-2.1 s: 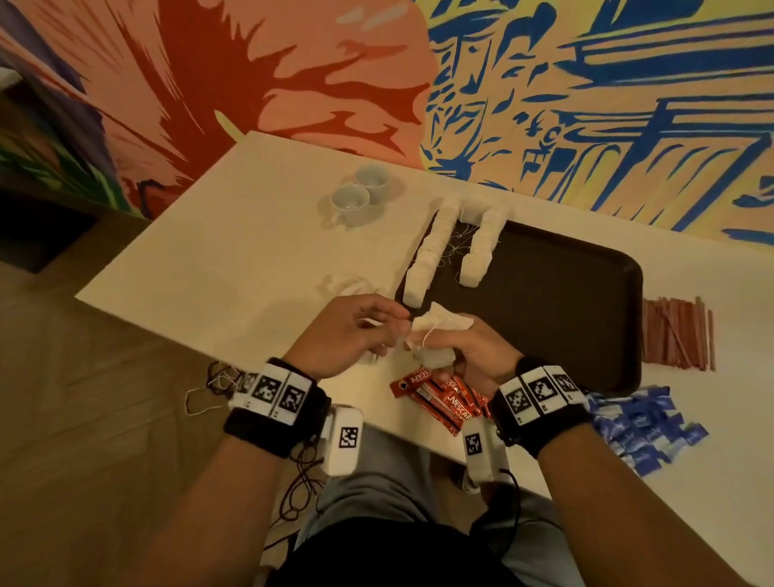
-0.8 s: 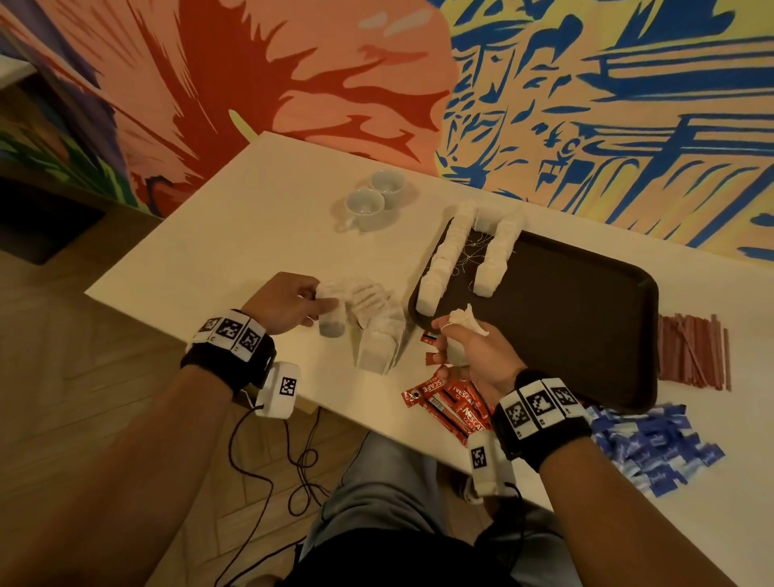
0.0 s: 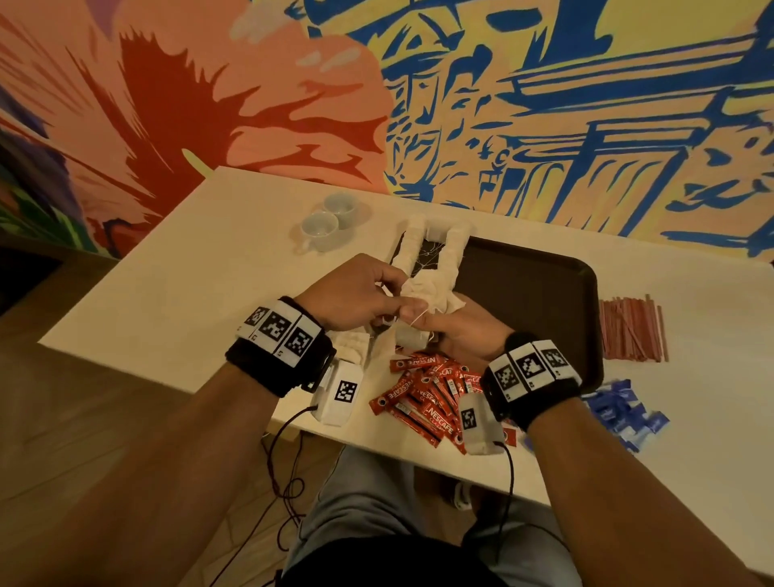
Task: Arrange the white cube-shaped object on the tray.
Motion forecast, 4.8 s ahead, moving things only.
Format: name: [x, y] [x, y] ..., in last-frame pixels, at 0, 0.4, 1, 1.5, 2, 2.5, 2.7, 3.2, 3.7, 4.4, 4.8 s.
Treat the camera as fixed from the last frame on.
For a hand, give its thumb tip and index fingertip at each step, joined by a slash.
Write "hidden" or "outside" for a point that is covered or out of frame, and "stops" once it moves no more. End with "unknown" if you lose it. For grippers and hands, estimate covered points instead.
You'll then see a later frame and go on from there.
bunch of white tea bags: [429, 297] [445, 295] [487, 291] [553, 290] [540, 297] [513, 269] [509, 258] [498, 263] [509, 271] [525, 255] [520, 260]
white tea bag: [410, 333] [424, 346] [458, 355] [417, 354] [434, 300] [467, 255] [463, 245] [422, 231] [419, 212] [437, 229] [438, 230]
left hand: [422, 305]/[404, 309] [419, 272]/[424, 266] [462, 352]/[448, 347] [416, 351]/[425, 337] [425, 300]/[426, 290] [455, 249]/[457, 246] [451, 238]/[451, 237] [420, 234]/[420, 229] [418, 211]/[419, 204] [438, 227]/[440, 223] [438, 226]/[439, 219]
right hand: [398, 308]/[389, 301] [424, 305]/[420, 277] [467, 294]/[456, 282] [545, 265]/[537, 265] [513, 295]/[504, 272] [478, 271]/[480, 269] [474, 263]/[476, 262] [483, 240]/[464, 257] [488, 263]/[484, 259] [504, 258]/[500, 245] [500, 263]/[496, 250]

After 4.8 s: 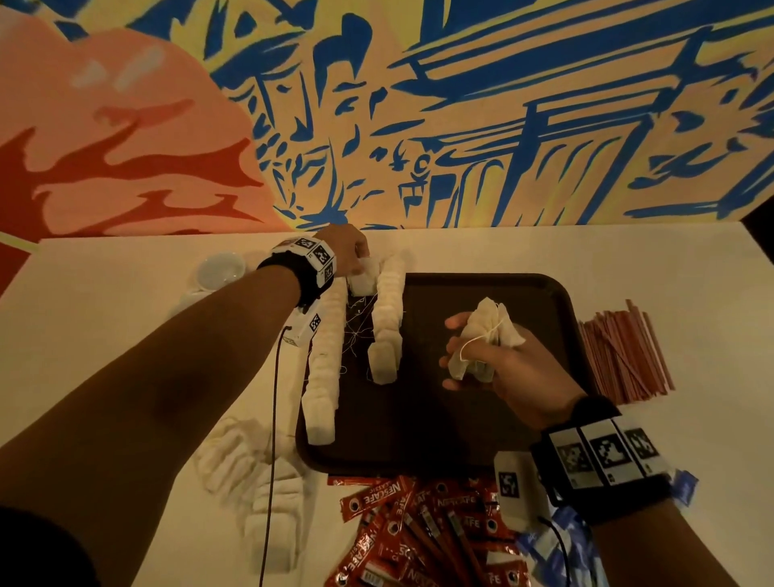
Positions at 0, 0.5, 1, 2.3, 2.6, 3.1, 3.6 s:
bunch of white tea bags: [483, 339] [480, 340] [485, 338] [578, 505] [568, 585] outside [592, 505]
white tea bag: hidden hidden hidden [462, 496] [466, 504] [454, 568] [334, 374]
left hand: [362, 269]/[362, 257] [361, 252]/[363, 249] [363, 293]/[361, 294] [457, 516]/[453, 474] [459, 519]/[453, 473] [430, 554]/[431, 528] [306, 355]/[308, 346]
right hand: [456, 348]/[445, 326] [452, 348]/[440, 326] [462, 347]/[443, 332] [530, 477]/[506, 460] [505, 574]/[482, 525] [493, 581]/[482, 569] [566, 462]/[527, 466]

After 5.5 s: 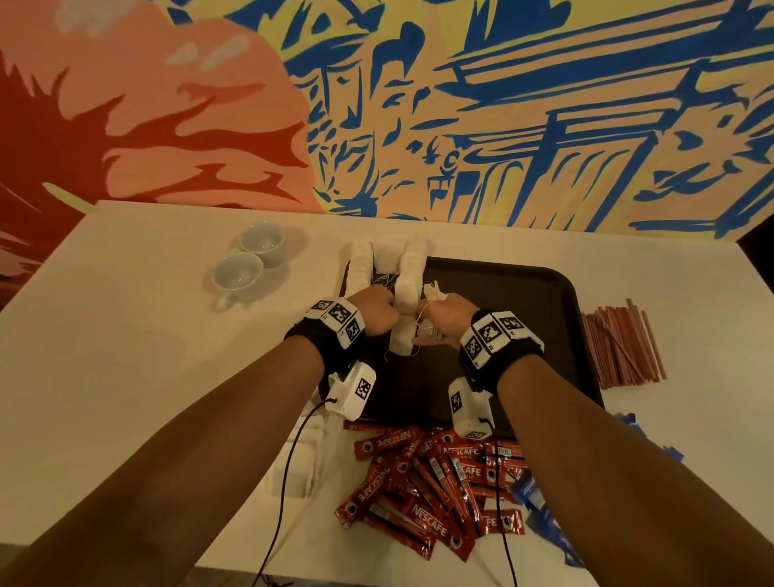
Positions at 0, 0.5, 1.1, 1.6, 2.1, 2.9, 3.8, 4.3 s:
bunch of white tea bags: [431, 309] [443, 297] [460, 282] [514, 339] [544, 411] [554, 421] [537, 406] [531, 403]
white tea bag: hidden hidden hidden hidden [478, 399] [401, 390] [402, 343] [402, 347]
left hand: [389, 315]/[383, 325] [388, 299]/[388, 306] [394, 270]/[399, 273] [426, 341]/[432, 330] [475, 436]/[475, 410] [416, 408]/[410, 400] [401, 349]/[405, 338] [397, 328]/[399, 313]

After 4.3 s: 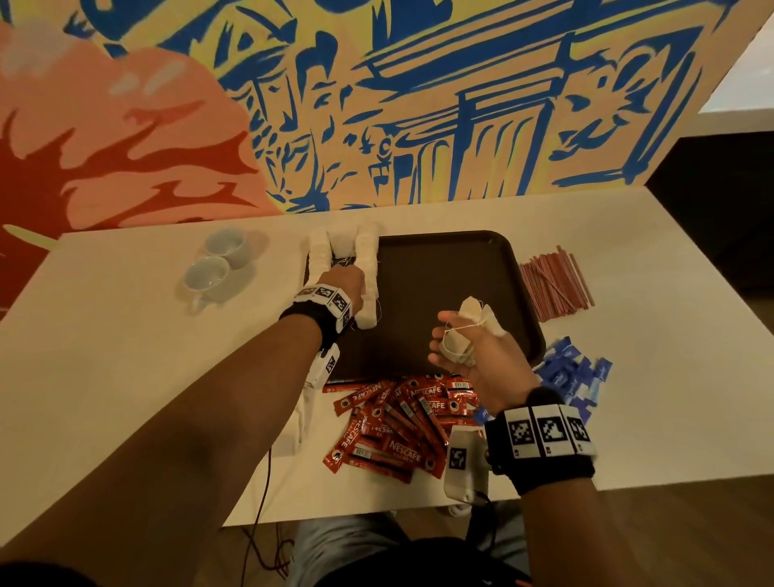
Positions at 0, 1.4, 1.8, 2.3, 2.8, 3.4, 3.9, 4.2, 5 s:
bunch of white tea bags: [468, 330] [470, 332] [519, 341] [460, 363] [451, 360] [468, 348] [472, 350] [472, 349] [458, 352]
white tea bag: hidden [421, 339] [356, 330] [379, 352] [393, 362] [372, 306] [364, 325] [365, 322] [366, 335]
left hand: [358, 299]/[359, 287] [415, 358]/[415, 339] [350, 337]/[351, 335] [386, 362]/[386, 337] [366, 357]/[372, 341] [350, 289]/[354, 284] [365, 312]/[364, 311] [364, 303]/[366, 302] [358, 304]/[363, 295]
right hand: [448, 319]/[440, 315] [431, 333]/[425, 330] [494, 322]/[486, 297] [414, 356]/[406, 344] [410, 365]/[404, 363] [447, 343]/[438, 326] [455, 345]/[438, 332] [456, 343]/[440, 330] [446, 346]/[433, 335]

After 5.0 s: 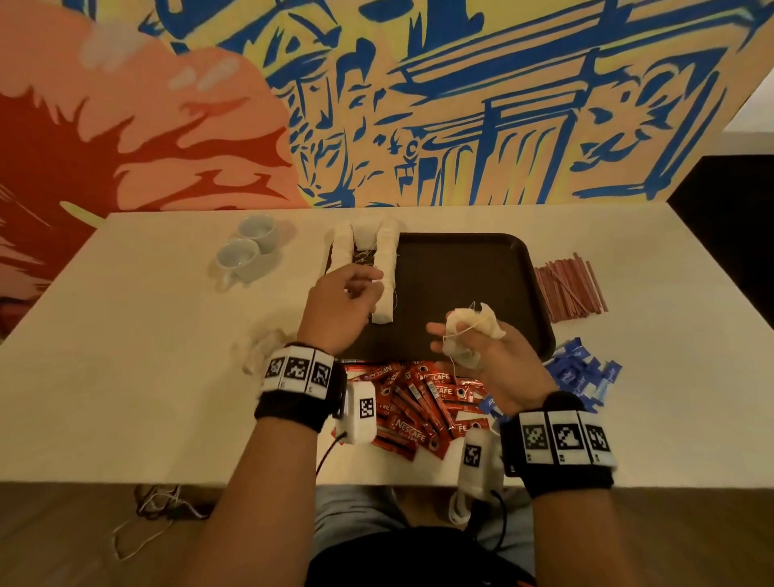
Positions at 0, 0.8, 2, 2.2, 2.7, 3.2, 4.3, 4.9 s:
bunch of white tea bags: [468, 332] [454, 343] [463, 349] [460, 353] [468, 349] [486, 331] [483, 326] [471, 315]
white tea bag: hidden [431, 334] [422, 331] [415, 343] [397, 300] [375, 311] [382, 317] hidden
left hand: [377, 281]/[383, 273] [418, 333]/[421, 327] [389, 316]/[388, 305] [392, 321]/[398, 308] [381, 281]/[387, 272] [371, 297]/[372, 296] [377, 271]/[377, 263] [429, 321]/[431, 304]
right hand: [457, 325]/[446, 315] [438, 335]/[428, 338] [422, 343]/[423, 346] [417, 350]/[413, 347] [436, 324]/[430, 311] [469, 321]/[455, 308] [479, 311]/[450, 305] [465, 300]/[445, 303]

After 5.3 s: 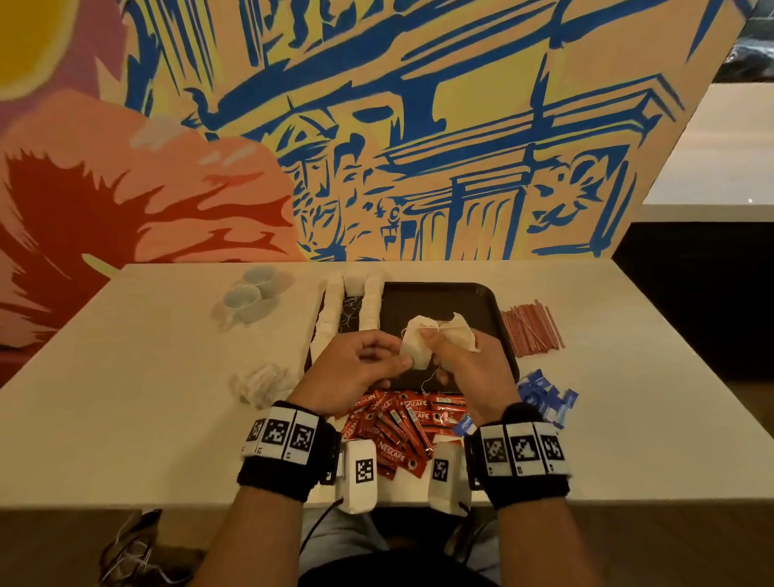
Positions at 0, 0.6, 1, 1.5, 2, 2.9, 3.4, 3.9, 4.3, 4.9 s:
bunch of white tea bags: [453, 335] [448, 343] [466, 348] [458, 356] [461, 355] [448, 358] [444, 359] [449, 363] [447, 372] [430, 369]
white tea bag: [418, 341] [403, 359] [334, 340] [360, 347] [366, 357] [366, 353] hidden hidden hidden hidden
white tea bag: hidden hidden hidden hidden hidden [437, 361] [424, 364] [391, 353] [379, 352] [391, 366]
left hand: [409, 362]/[408, 349] [397, 359]/[397, 369] [335, 341]/[333, 345] [357, 345]/[355, 345] [362, 356]/[359, 350] [366, 321]/[356, 331] [408, 355]/[406, 335] [384, 341]/[388, 341] [376, 341]/[374, 339] [380, 353]/[382, 348]
right hand: [428, 328]/[423, 334] [429, 323]/[411, 336] [463, 320]/[435, 336] [448, 332]/[431, 343] [449, 334]/[433, 343] [449, 349]/[422, 348] [434, 354]/[417, 360] [447, 356]/[430, 350] [435, 355]/[426, 346] [398, 368]/[400, 369]

